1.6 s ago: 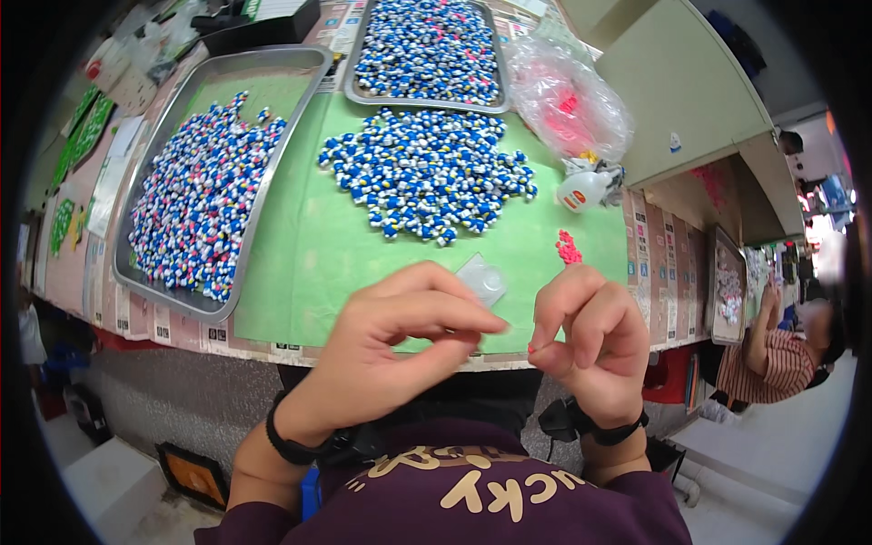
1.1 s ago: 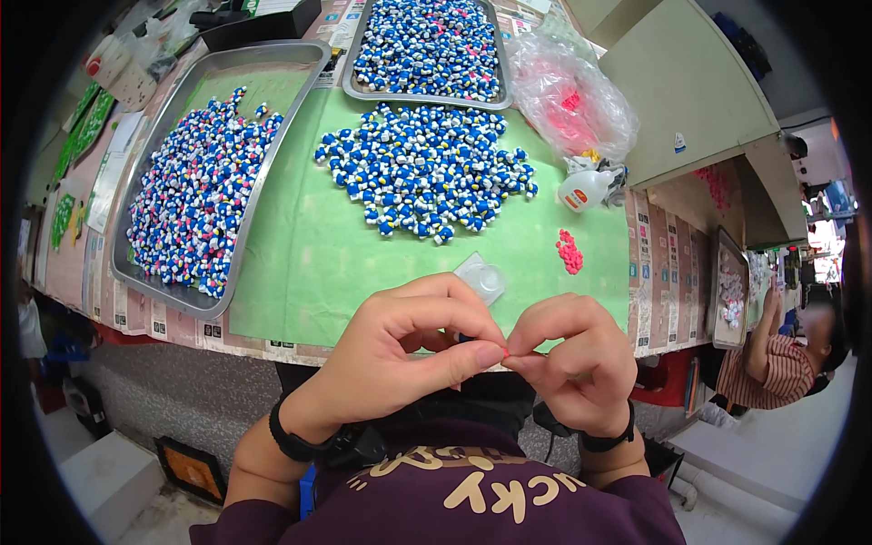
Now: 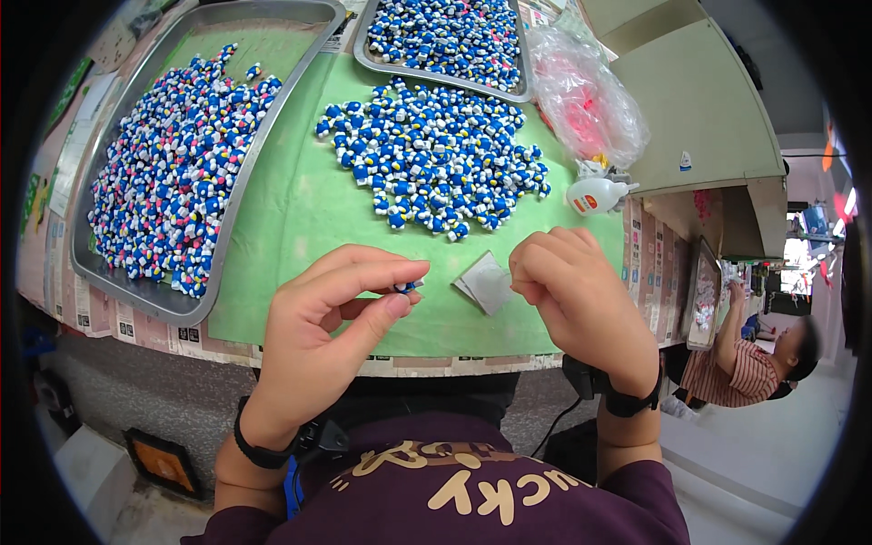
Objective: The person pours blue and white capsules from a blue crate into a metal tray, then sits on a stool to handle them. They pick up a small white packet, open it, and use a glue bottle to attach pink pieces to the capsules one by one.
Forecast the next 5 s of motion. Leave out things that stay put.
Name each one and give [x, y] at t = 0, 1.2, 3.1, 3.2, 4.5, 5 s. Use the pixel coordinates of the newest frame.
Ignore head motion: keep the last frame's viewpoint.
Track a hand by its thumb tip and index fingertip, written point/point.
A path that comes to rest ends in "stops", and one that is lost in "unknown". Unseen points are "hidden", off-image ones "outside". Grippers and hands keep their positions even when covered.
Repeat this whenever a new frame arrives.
blue and white capsule figure: [407, 287] [504, 310] hidden hidden hidden hidden
tiny pink piece: hidden hidden hidden hidden [521, 343] [518, 287]
left hand: [404, 303]/[420, 267] [487, 335]/[500, 300] [377, 250]/[386, 228] [376, 253]/[386, 230] [496, 350]/[515, 332] [435, 314]/[460, 287]
right hand: [547, 289]/[539, 285] [513, 320]/[555, 338] [579, 265]/[585, 261] [577, 266]/[583, 262] [532, 347]/[567, 346] [542, 286]/[545, 282]

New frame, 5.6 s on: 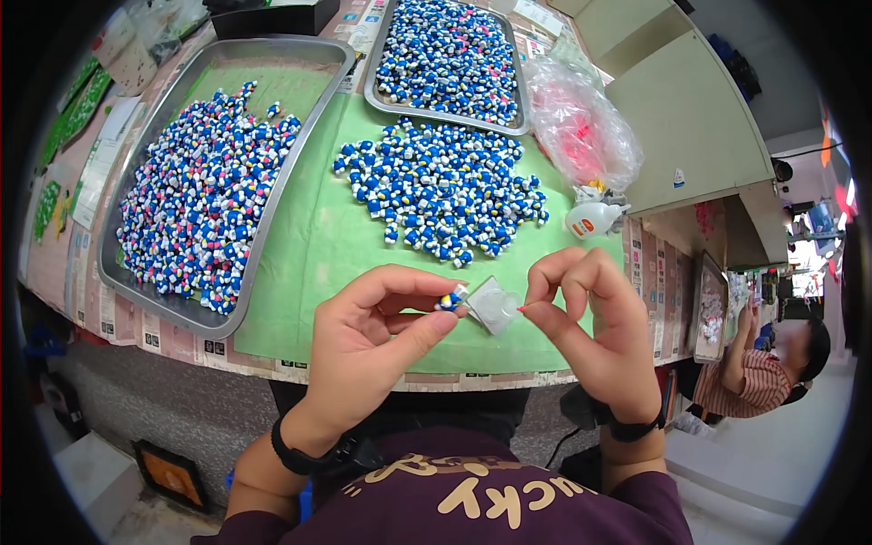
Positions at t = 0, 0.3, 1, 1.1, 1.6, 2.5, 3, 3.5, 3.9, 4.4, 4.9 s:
blue and white capsule figure: [451, 300] [490, 306] [433, 310] [293, 282] hidden hidden hidden hidden hidden hidden hidden
left hand: [447, 320]/[447, 284] [485, 328]/[486, 293] [414, 323]/[408, 307] [296, 298]/[275, 288] [351, 261]/[341, 234] [331, 259]/[325, 242] [455, 319]/[466, 316] [469, 320]/[472, 323] [449, 325]/[449, 316] [438, 314]/[440, 305] [479, 340]/[501, 334]
right hand: [531, 308]/[565, 310] [514, 323]/[563, 339] [539, 315]/[588, 314] [582, 290]/[618, 297] [588, 297]/[601, 298] [542, 280]/[547, 276] [534, 320]/[547, 322] [497, 339]/[516, 340] [495, 356]/[517, 350] [474, 331]/[496, 327] [511, 355]/[527, 345]

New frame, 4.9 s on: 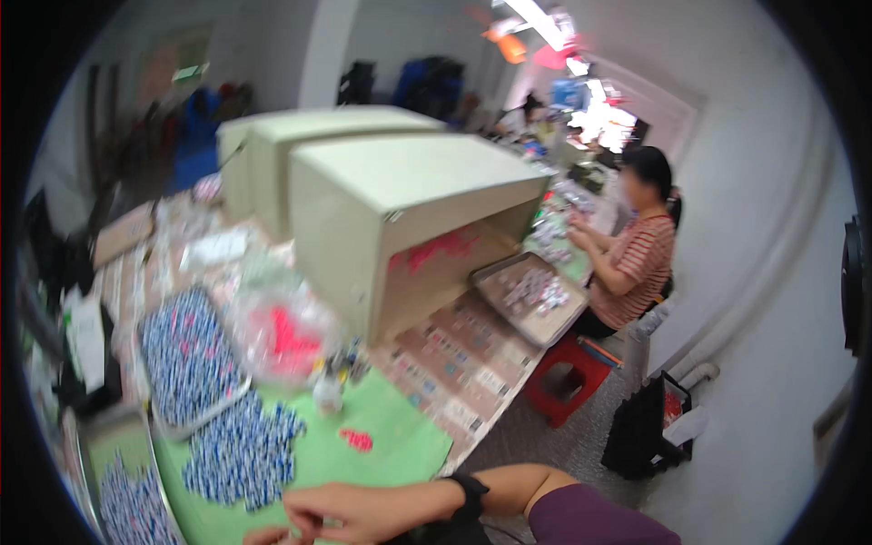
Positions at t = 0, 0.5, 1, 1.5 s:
tiny pink piece: hidden [321, 502] [312, 500] [280, 528]
left hand: [305, 537]/[298, 531] [289, 540]/[285, 529] [271, 543]/[258, 529] [286, 537]/[266, 522]
right hand: [314, 538]/[313, 529] [333, 491]/[325, 492] [321, 489]/[313, 490] [289, 525]/[297, 523]

